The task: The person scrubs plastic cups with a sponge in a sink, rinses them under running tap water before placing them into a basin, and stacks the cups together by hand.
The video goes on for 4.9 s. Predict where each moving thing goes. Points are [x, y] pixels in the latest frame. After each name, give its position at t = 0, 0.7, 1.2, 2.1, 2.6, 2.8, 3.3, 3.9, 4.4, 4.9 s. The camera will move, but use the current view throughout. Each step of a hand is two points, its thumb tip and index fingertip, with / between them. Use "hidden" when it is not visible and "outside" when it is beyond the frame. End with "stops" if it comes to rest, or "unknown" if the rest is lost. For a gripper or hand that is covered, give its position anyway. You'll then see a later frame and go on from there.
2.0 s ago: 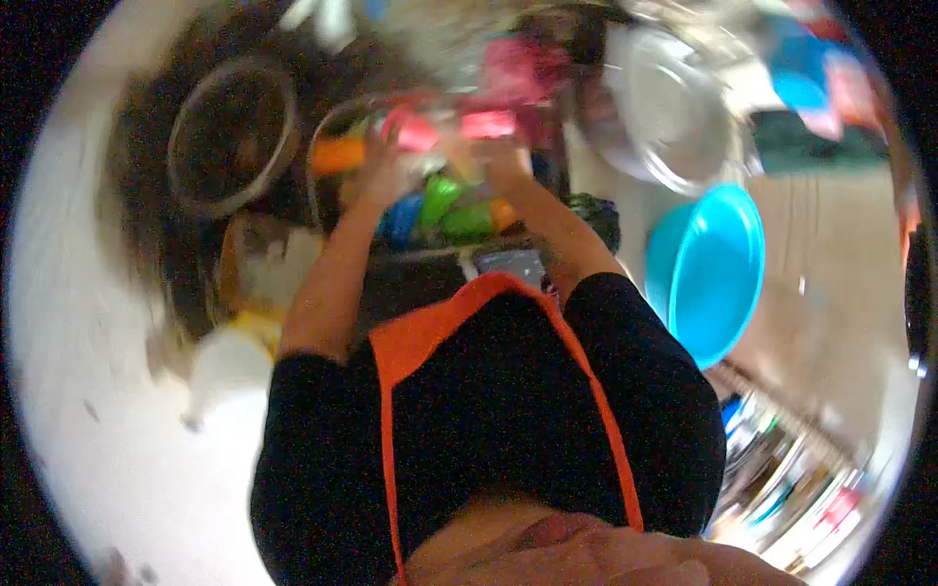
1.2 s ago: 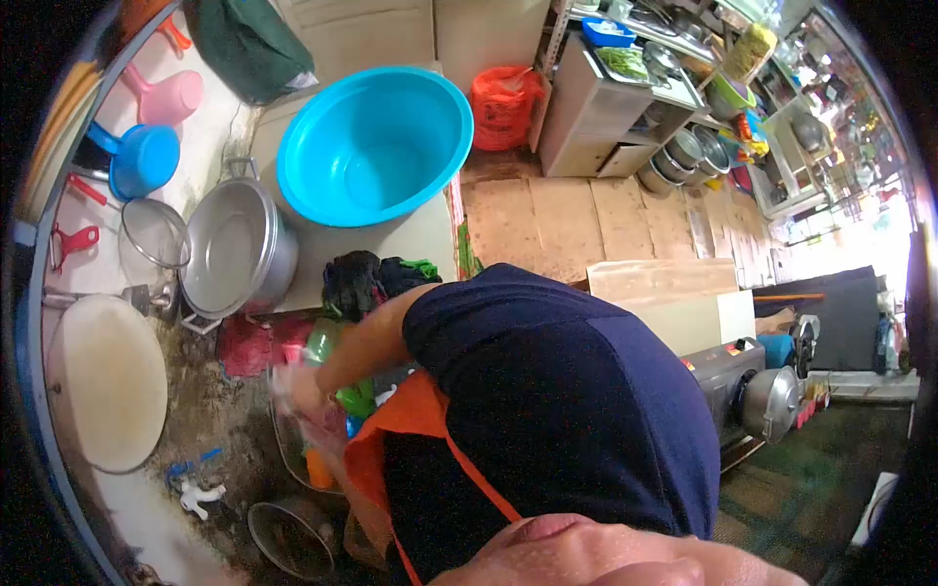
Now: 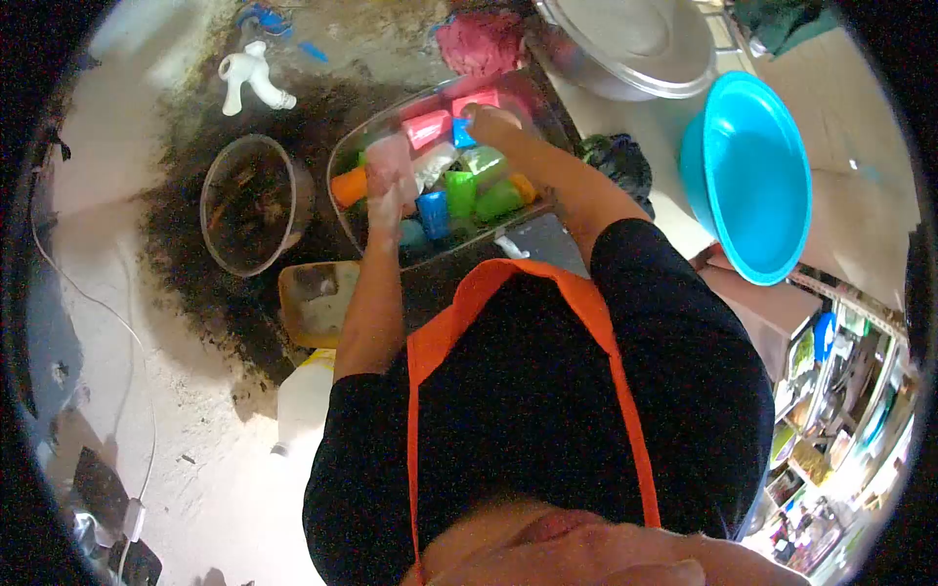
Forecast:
soapy sponge: hidden [458, 136] [433, 116] [469, 188] [440, 191] [425, 193] [517, 124] [476, 108] [420, 90] [495, 153]
clear pinkish plastic cup: [390, 161] hidden hidden [456, 138] stops
translucent yellow plastic cup: hidden [437, 176] [432, 172] [401, 144] stops
green plastic cup: [459, 193] [459, 193] [459, 193] [460, 206] [429, 231] [406, 214] [402, 174] [411, 187] stops
blue plastic cup: [465, 133] [465, 133] [465, 133] [465, 133] [465, 133] [465, 133] [514, 122] [404, 195] [423, 154] [378, 142]
left hand: [401, 178]/[379, 162] [437, 179]/[432, 158] [409, 185]/[407, 164] [413, 181]/[393, 173] [413, 193]/[424, 197] [416, 197]/[424, 187] [403, 174]/[383, 158] [395, 168]/[403, 169] [410, 144]/[419, 135] [361, 163]/[373, 157]
right hand: [460, 121]/[460, 114] [453, 153]/[450, 146] [415, 151]/[412, 141] [466, 198]/[468, 185] [459, 261]/[445, 245] [433, 218]/[425, 212] [495, 143]/[505, 137] [426, 227]/[431, 210] [402, 128]/[411, 121] [499, 182]/[493, 164]

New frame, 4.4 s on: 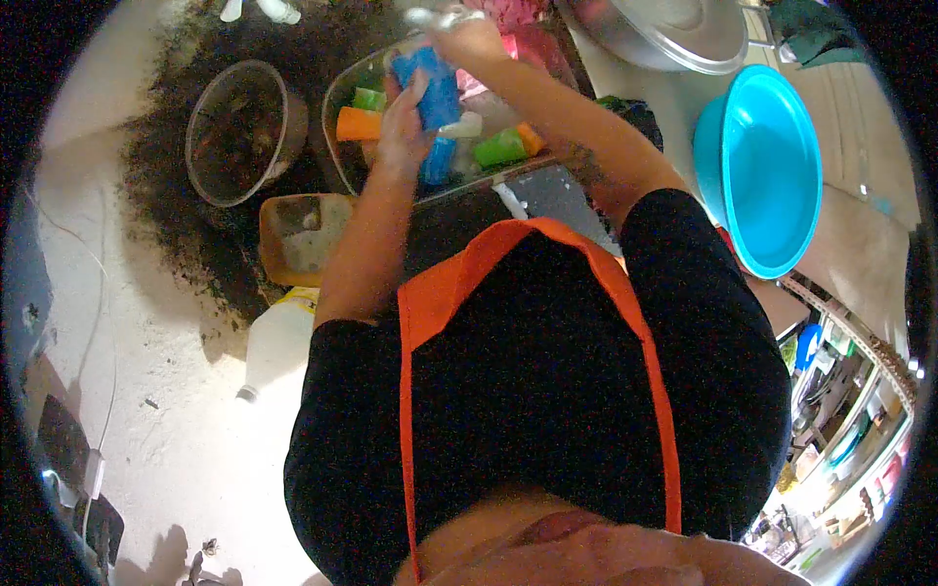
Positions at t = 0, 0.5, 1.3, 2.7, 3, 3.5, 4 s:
soapy sponge: [437, 19] [504, 100] hidden hidden hidden hidden hidden
blue plastic cup: [429, 85] [383, 79] stops
white plastic tap: hidden hidden [252, 9] outside stops
left hand: [418, 71]/[428, 65] [361, 94]/[374, 90] [348, 160]/[357, 151] [332, 16]/[358, 4] [312, 17]/[339, 2] [317, 24]/[347, 9] [309, 43]/[351, 22]
right hand: [411, 54]/[421, 50] [504, 130]/[500, 111] unknown

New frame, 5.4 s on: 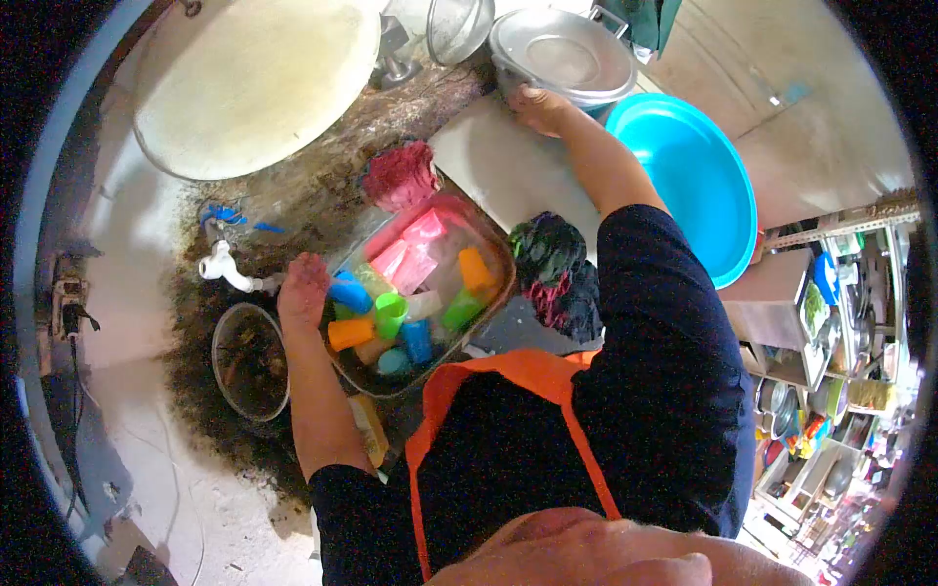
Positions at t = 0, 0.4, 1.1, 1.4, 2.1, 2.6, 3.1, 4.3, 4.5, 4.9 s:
blue plastic cup: [349, 293] [349, 293] [349, 293] [349, 293] [340, 298] [316, 294] [287, 288] [292, 291] [287, 290] [276, 281]
orange plastic cup: [350, 333] [350, 333] [350, 333] [350, 333] [350, 333] [350, 333] [350, 333] [350, 291] [355, 290] [364, 288]
large blue plastic basin: [689, 183] [689, 183] [663, 184] [546, 151] [510, 133] stops
aluminium pot with lid: [561, 59] [598, 43] [613, 39] stops
left hand: [295, 262]/[306, 257] [297, 243]/[305, 236] [274, 258]/[280, 248] [267, 267]/[271, 255] [356, 302]/[329, 293] [348, 273]/[325, 269] [312, 318]/[301, 294] [350, 293]/[335, 293] [344, 286]/[327, 278] [352, 302]/[332, 291]
right hand: [529, 112]/[525, 104] [588, 98]/[581, 84] [580, 200]/[588, 170] [489, 226]/[481, 198] [274, 273]/[278, 283] [250, 272]/[261, 291] [301, 304]/[282, 260] [290, 260]/[289, 272] [292, 280]/[289, 302] [289, 295]/[279, 258]

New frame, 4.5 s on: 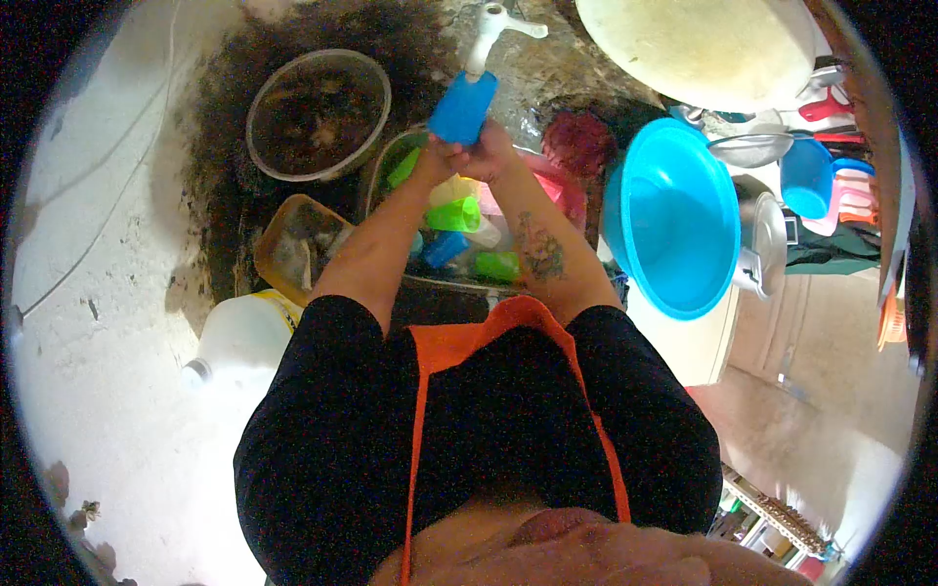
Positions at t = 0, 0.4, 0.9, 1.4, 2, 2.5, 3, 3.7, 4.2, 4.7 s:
blue plastic cup: [462, 108] [473, 93] [471, 99] [623, 152] [571, 149] [466, 197] [445, 247] [462, 236] [465, 216] [471, 199]
large blue plastic basin: [674, 218] [674, 218] [674, 218] [674, 218] [680, 219] [684, 246] [687, 296] [696, 277] [684, 248] [672, 234]
left hand: [468, 155]/[459, 133] [455, 172]/[451, 146] [448, 172]/[439, 142] [606, 159]/[626, 123] [542, 151]/[586, 121] [453, 214]/[471, 165] [436, 262]/[452, 216] [451, 250]/[473, 208] [457, 234]/[471, 187] [467, 218]/[470, 174]
right hand: [466, 106]/[441, 115] [457, 113]/[489, 83] [455, 118]/[485, 74] [630, 137]/[617, 130] [626, 273]/[643, 248] [693, 331]/[691, 326] [686, 348]/[687, 343] [679, 350]/[678, 349] [630, 266]/[639, 255] [654, 176]/[659, 168]

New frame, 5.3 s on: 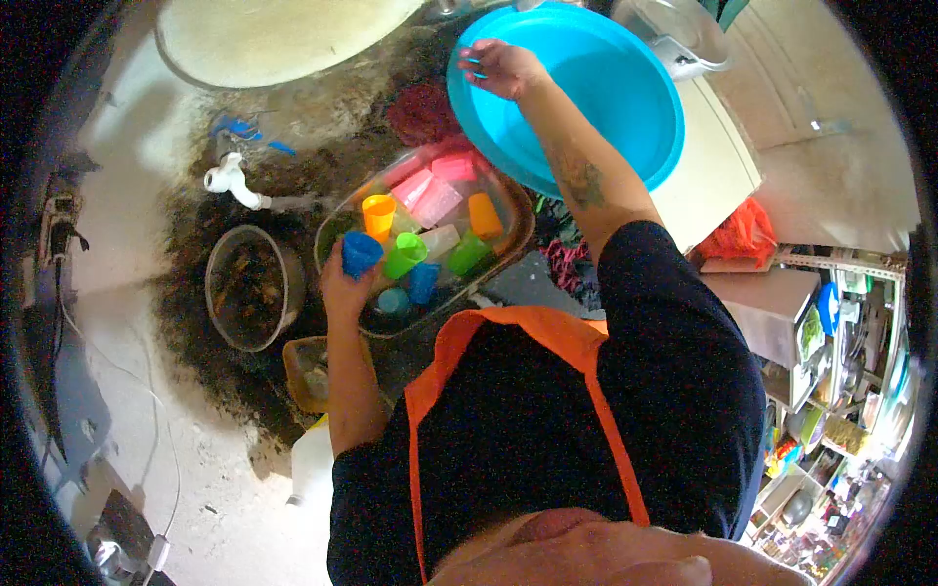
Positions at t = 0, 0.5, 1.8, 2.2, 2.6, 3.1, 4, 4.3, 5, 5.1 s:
blue plastic cup: [359, 255] [357, 256] [320, 196] [297, 180] [314, 200] [316, 181] [527, 113] stops
orange plastic cup: [378, 217] [378, 217] [378, 217] [381, 213] [372, 213] [359, 216] [321, 183] [318, 191] [317, 206] [318, 209]
left hand: [374, 268]/[342, 241] [372, 271]/[337, 245] [301, 193]/[316, 180] [376, 221]/[363, 204] [382, 224]/[368, 216] [364, 220]/[342, 210] [293, 199]/[316, 183] [298, 218]/[320, 199] [294, 212]/[313, 203] [302, 218]/[321, 207]
right hand: [485, 51]/[475, 46] [375, 128]/[378, 133] [295, 198]/[305, 173] [292, 222]/[271, 172] [298, 225]/[284, 184] [294, 214]/[289, 177] [301, 223]/[287, 168] [310, 223]/[292, 173] [296, 231]/[285, 203] [290, 239]/[285, 209]

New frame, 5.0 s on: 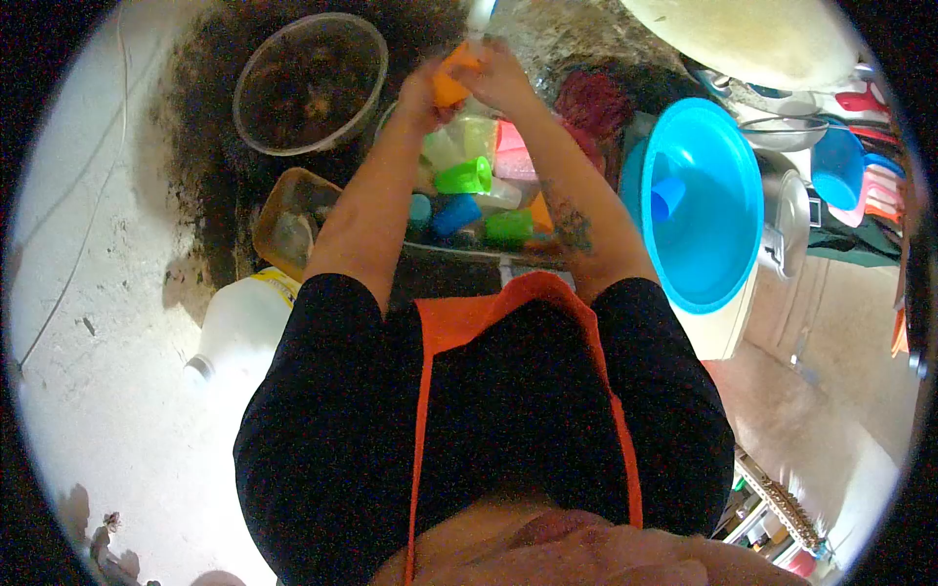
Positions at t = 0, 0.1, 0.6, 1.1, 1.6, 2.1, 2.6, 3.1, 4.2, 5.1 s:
green plastic cup: [463, 177] [463, 177] [473, 152] [434, 101] [490, 87] [480, 92] [468, 70] [485, 50] [476, 80] [676, 248]
green plastic cup: [405, 131] [405, 131] [405, 131] [405, 131] [405, 131] [405, 131] [405, 131] [420, 129] hidden [478, 74]
orange plastic cup: [453, 76] [454, 80] [450, 70] [473, 61] [658, 137] [693, 209] stops
left hand: [436, 61]/[457, 71] [440, 73]/[466, 82] [474, 176]/[463, 159] [464, 107]/[452, 84] [491, 52]/[506, 59] [475, 67]/[485, 79] [483, 83]/[474, 69] [435, 146]/[423, 123] [480, 107]/[478, 91] [461, 67]/[459, 62]
right hand: [444, 82]/[456, 49] [443, 85]/[457, 54] [450, 88]/[465, 51] [462, 70]/[497, 38] [689, 139]/[678, 111] [484, 46]/[499, 65] [451, 59]/[484, 34] [460, 69]/[500, 24] [489, 74]/[456, 83] [469, 87]/[497, 53]

